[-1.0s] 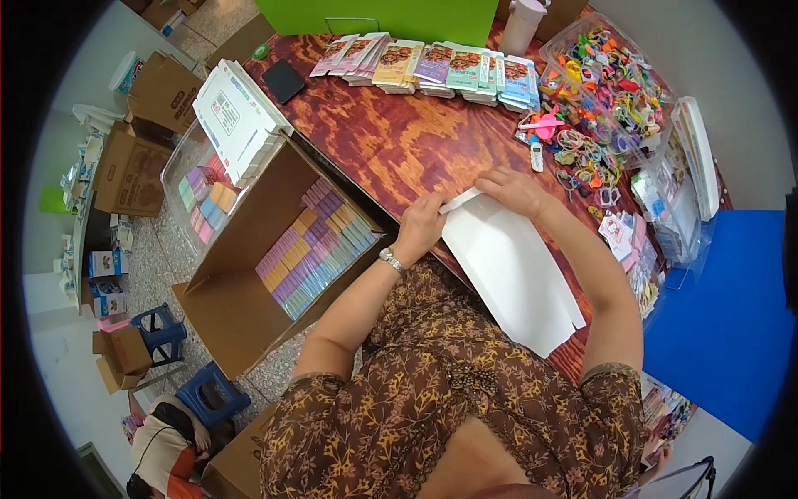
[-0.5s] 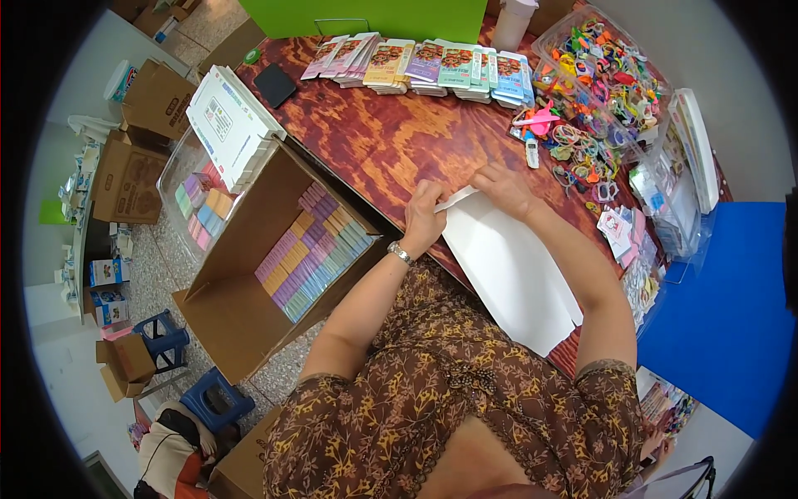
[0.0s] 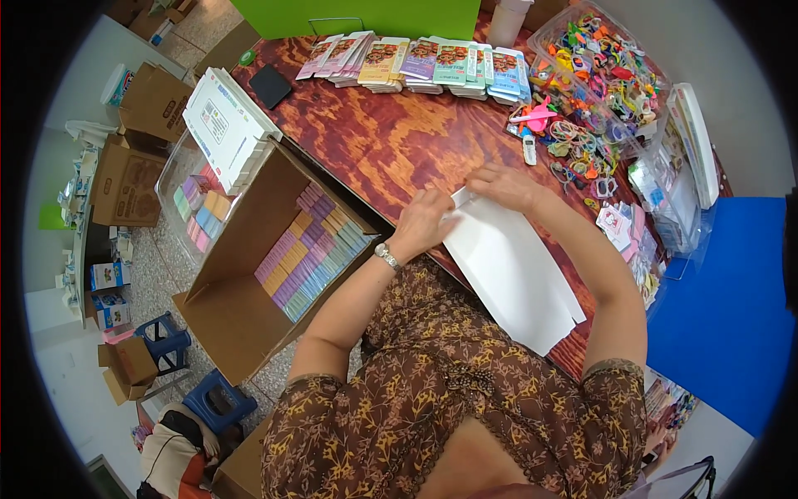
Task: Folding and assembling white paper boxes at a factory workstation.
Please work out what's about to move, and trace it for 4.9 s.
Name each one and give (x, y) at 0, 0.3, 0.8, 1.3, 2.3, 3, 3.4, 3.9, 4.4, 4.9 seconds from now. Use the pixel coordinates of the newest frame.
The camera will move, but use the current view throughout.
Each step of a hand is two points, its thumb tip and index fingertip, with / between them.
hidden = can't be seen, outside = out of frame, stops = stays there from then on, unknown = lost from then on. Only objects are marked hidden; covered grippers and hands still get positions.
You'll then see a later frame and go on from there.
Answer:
white paper box tray: (511, 268) (508, 267) (503, 266) (499, 263) (495, 237) (456, 225) (487, 198) (482, 216) (457, 233) (459, 237)
left hand: (450, 215)/(450, 207) (438, 199)/(439, 192) (429, 201)/(437, 191) (423, 203)/(430, 190) (406, 172)/(410, 179) (514, 251)/(540, 224) (539, 167)/(532, 156) (497, 142)/(502, 129) (501, 161)/(506, 159) (508, 165)/(515, 153)
right hand: (482, 194)/(472, 187) (475, 184)/(467, 178) (463, 183)/(465, 177) (457, 186)/(456, 180) (560, 216)/(564, 186) (543, 247)/(540, 232) (615, 220)/(593, 201) (559, 183)/(568, 170) (536, 197)/(536, 189) (537, 195)/(542, 183)

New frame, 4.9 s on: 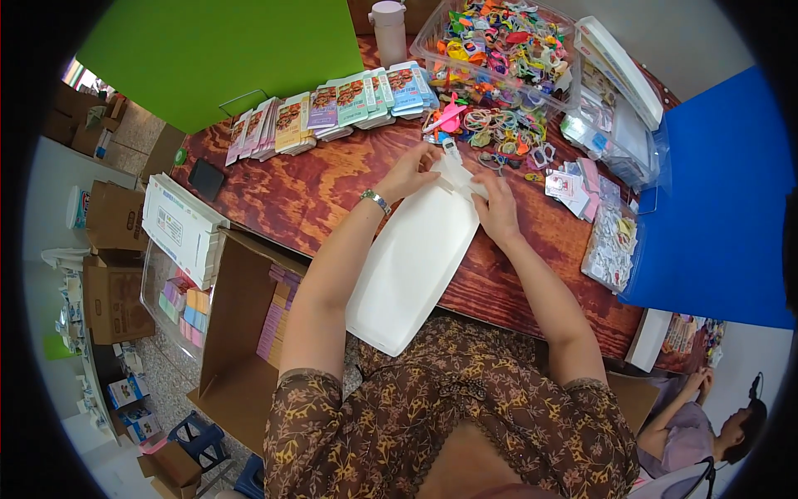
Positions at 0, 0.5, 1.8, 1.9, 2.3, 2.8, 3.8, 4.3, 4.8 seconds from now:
white paper box tray: (416, 259) (411, 264) (415, 264) (415, 264) (412, 260) (469, 236) (491, 248) (501, 144) (631, 60)
left hand: (439, 174)/(443, 160) (432, 180)/(438, 175) (447, 178)/(449, 173) (449, 178)/(450, 173) (436, 168)/(442, 165) (412, 147)/(417, 139) (423, 175)/(431, 158) (394, 133)/(392, 117) (347, 220)/(345, 212)
right hand: (477, 192)/(477, 178) (474, 202)/(468, 195) (478, 193)/(480, 186) (478, 190)/(479, 184) (475, 183)/(469, 167) (466, 129)/(452, 123) (465, 149)/(452, 146) (600, 108)/(594, 101) (653, 123)/(656, 127)

